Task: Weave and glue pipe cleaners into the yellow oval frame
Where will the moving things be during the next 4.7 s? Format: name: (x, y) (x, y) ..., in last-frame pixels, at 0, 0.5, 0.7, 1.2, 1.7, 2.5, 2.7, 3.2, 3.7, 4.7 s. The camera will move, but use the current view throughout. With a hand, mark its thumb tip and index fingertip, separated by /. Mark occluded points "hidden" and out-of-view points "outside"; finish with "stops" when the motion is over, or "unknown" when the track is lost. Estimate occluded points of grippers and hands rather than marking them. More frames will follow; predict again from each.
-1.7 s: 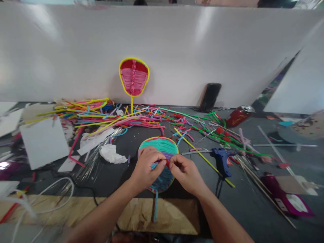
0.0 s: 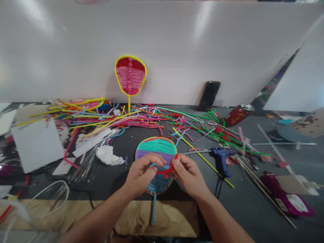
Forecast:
short red pipe cleaner: (169, 169) (166, 160) (166, 159) (166, 162) (165, 160) (164, 167) (165, 164) (161, 161) (166, 160) (169, 166)
left hand: (159, 166)/(163, 169) (169, 166)/(166, 168) (166, 161)/(165, 165) (165, 167)/(166, 173) (164, 162)/(163, 171) (165, 160)/(166, 167) (170, 169)/(167, 165) (167, 170)/(166, 164) (165, 164)/(170, 162) (166, 167)/(171, 169)
right hand: (174, 160)/(175, 171) (167, 165)/(167, 163) (172, 159)/(172, 161) (165, 164)/(173, 161) (166, 166)/(164, 164) (171, 166)/(163, 166) (172, 164)/(164, 163) (169, 165)/(162, 165) (172, 162)/(166, 161) (172, 159)/(174, 162)

